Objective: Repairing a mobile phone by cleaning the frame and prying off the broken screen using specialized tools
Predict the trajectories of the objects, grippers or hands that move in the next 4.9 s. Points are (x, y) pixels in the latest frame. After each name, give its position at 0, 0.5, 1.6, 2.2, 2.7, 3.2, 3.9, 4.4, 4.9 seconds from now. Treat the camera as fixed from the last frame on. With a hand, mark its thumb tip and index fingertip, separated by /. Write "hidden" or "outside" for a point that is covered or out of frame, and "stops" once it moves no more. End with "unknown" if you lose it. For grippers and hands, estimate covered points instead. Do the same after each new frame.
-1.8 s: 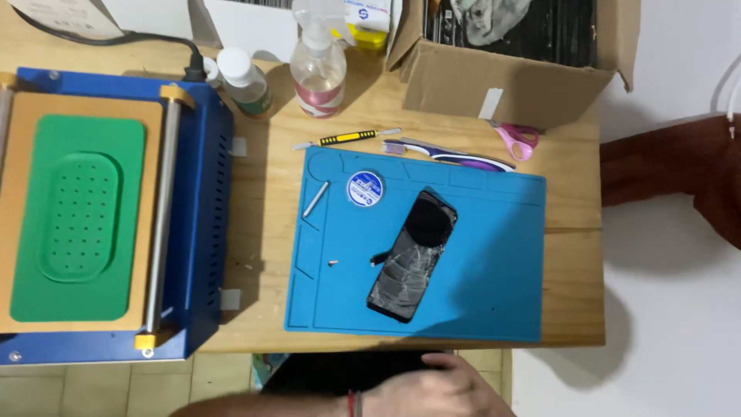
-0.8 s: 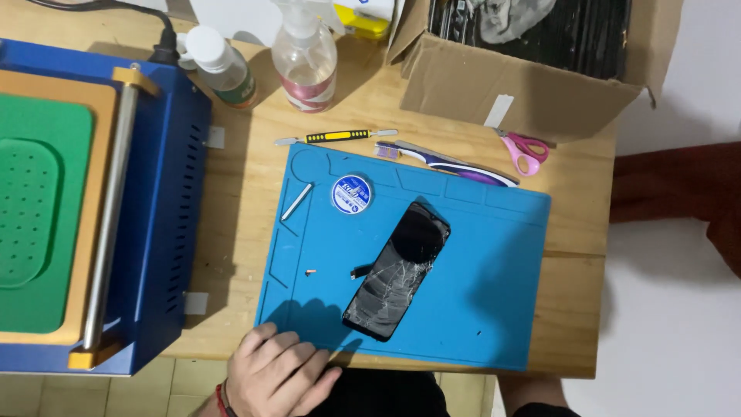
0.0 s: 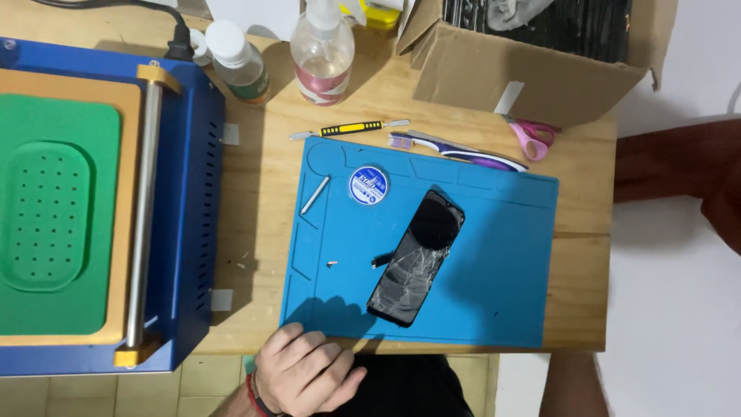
small silver metal rod: (315, 195) (315, 195) (300, 205) (380, 96) (365, 97) stops
round blue and white tin: (368, 185) (368, 185) (368, 185) (368, 185) (368, 185) (368, 185) (403, 147) (553, 148) (545, 154)
left hand: (367, 370)/(351, 356) (351, 387)/(338, 372) (369, 341)/(364, 341) (372, 340)/(364, 343) (372, 339)/(367, 338) (376, 343)/(372, 338) (374, 342)/(371, 337) (378, 341)/(369, 340) (384, 342)/(372, 339)

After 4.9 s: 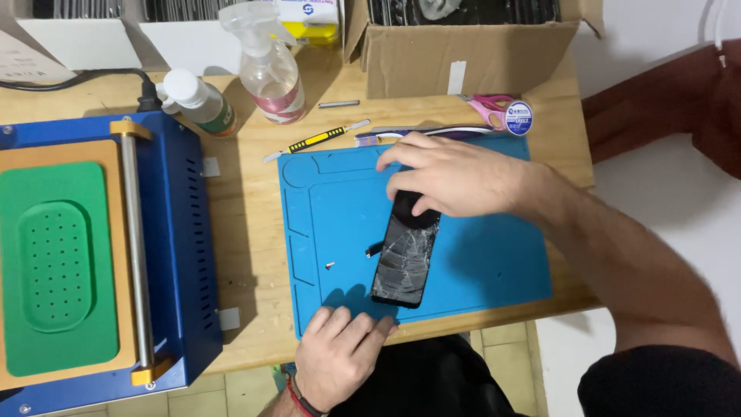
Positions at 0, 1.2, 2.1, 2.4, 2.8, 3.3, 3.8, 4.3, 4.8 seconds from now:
cracked black phone screen: (408, 243) (391, 179) (338, 335) (326, 356) (320, 357) (324, 364) (324, 365) (333, 343) (369, 354)
purple and white toothbrush: (424, 134) (424, 134) (384, 132) (325, 159) (317, 173) (325, 151) (320, 160) (305, 183) (370, 162)
left hand: (397, 321)/(386, 321) (408, 234)/(400, 189) (335, 372)/(346, 322) (319, 379)/(338, 332) (302, 390)/(332, 338) (308, 396)/(338, 347) (310, 397)/(340, 350) (324, 384)/(349, 334) (357, 398)/(364, 365)
right hand: (418, 214)/(395, 196) (435, 233)/(449, 205) (398, 141)/(385, 126) (346, 164)/(313, 167) (334, 185)/(309, 189) (328, 181)/(310, 181) (329, 189)/(305, 195) (321, 202)/(293, 210) (305, 206)/(291, 193)

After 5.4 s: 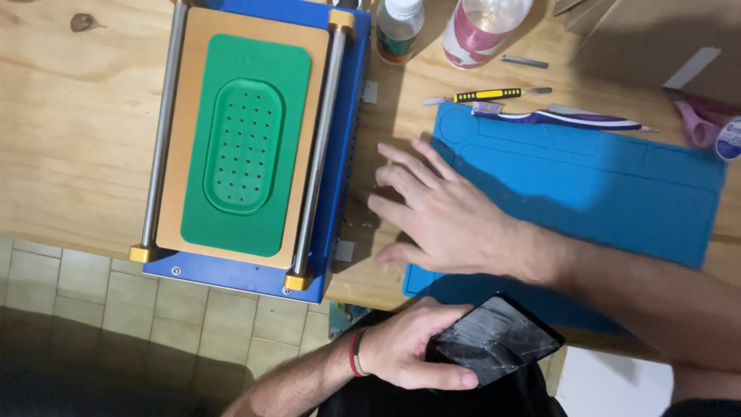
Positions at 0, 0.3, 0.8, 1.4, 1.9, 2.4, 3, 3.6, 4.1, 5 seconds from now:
cracked black phone screen: (494, 342) (493, 346) (492, 344) (491, 341) (490, 341) (490, 342) (490, 343) (494, 341) (571, 264) (553, 217)
left hand: (476, 381)/(481, 347) (474, 385)/(475, 353) (469, 380)/(486, 344) (467, 378)/(486, 343) (466, 380)/(488, 341) (466, 379)/(483, 346) (466, 379)/(484, 344) (474, 374)/(481, 344) (500, 351)/(504, 279) (382, 261)/(428, 273)
right hand: (377, 268)/(370, 203) (382, 281)/(370, 221) (375, 288)/(363, 231) (368, 298)/(375, 233) (378, 295)/(373, 232) (410, 179)/(413, 177) (381, 165)/(386, 164) (493, 227)/(499, 222) (582, 248)/(563, 232) (372, 213)/(383, 139)

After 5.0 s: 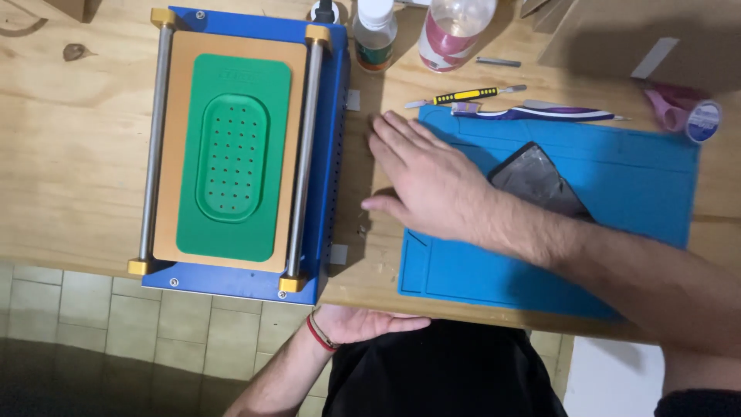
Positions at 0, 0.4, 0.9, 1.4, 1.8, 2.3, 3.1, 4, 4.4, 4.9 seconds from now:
purple and white toothbrush: (533, 112) (533, 112) (533, 112) (533, 112) (533, 112) (533, 112) (533, 112) (514, 126) (520, 127) (460, 235)
left hand: (377, 258)/(424, 268) (378, 263)/(413, 276) (378, 258)/(414, 266) (380, 256)/(411, 263) (374, 261)/(408, 268) (367, 260)/(408, 266) (366, 262)/(416, 270) (372, 258)/(419, 266) stops
right hand: (364, 210)/(369, 137) (368, 327)/(358, 275) (383, 265)/(371, 250) (381, 254)/(370, 249) (379, 298)/(356, 260) (383, 285)/(360, 246) (475, 173)/(476, 169) (519, 126)/(496, 115) (522, 131)/(504, 126) (449, 247)/(436, 223)

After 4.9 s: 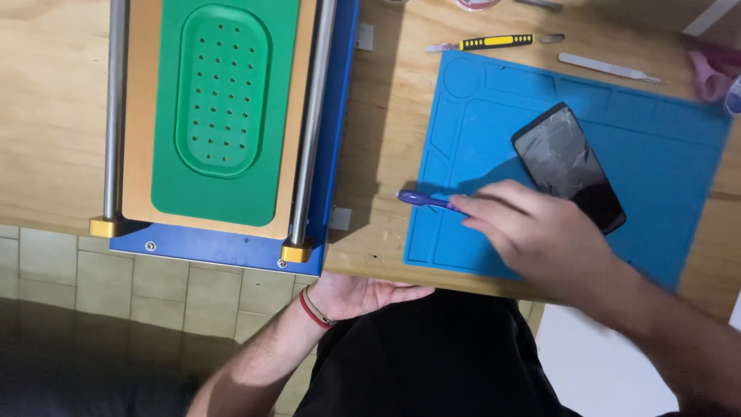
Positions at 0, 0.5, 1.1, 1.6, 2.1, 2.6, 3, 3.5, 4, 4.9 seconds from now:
purple and white toothbrush: (475, 210) (475, 228) (435, 276) (459, 268) (452, 287) (463, 288) (466, 270) (424, 237) (418, 284) (459, 292)
left hand: (378, 229)/(426, 237) (380, 228)/(428, 238) (378, 235)/(422, 253) (377, 231)/(428, 254) (373, 233)/(426, 253) (371, 233)/(422, 263) (370, 228)/(429, 249) (342, 233)/(399, 239) (342, 237)/(394, 246) (376, 243)/(430, 258)
right hand: (470, 225)/(456, 196) (469, 246)/(451, 224) (445, 299)/(409, 269) (466, 284)/(434, 266) (460, 300)/(432, 278) (459, 297)/(438, 284) (461, 283)/(442, 262) (426, 251)/(400, 234) (427, 293)/(394, 270) (453, 318)/(428, 287)

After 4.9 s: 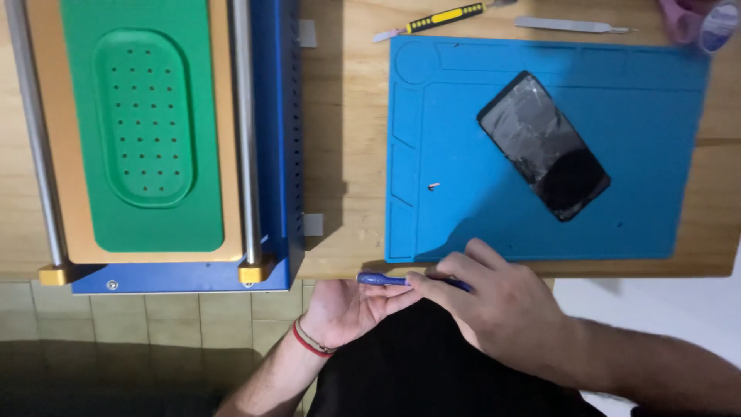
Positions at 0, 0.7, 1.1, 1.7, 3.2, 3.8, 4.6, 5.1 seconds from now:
cracked black phone screen: (543, 146) (543, 146) (543, 146) (543, 146) (637, 95) (708, 72) stops
purple and white toothbrush: (438, 281) (667, 157) (738, 164) outside (716, 81) (682, 221) (591, 201) (536, 131)
left hand: (356, 241)/(412, 248) (399, 287)/(392, 317) (398, 170)/(402, 231) (565, 35)/outside (499, 256)/(508, 243) (529, 237)/(524, 243) (418, 158)/(437, 156) (437, 184)/(441, 171)
right hand: (436, 308)/(407, 280) (613, 172)/(632, 152) (682, 159)/(690, 155) (696, 178)/(695, 176) (648, 128)/(669, 89) (648, 228)/(643, 217) (582, 198)/(578, 195) (532, 131)/(529, 128)

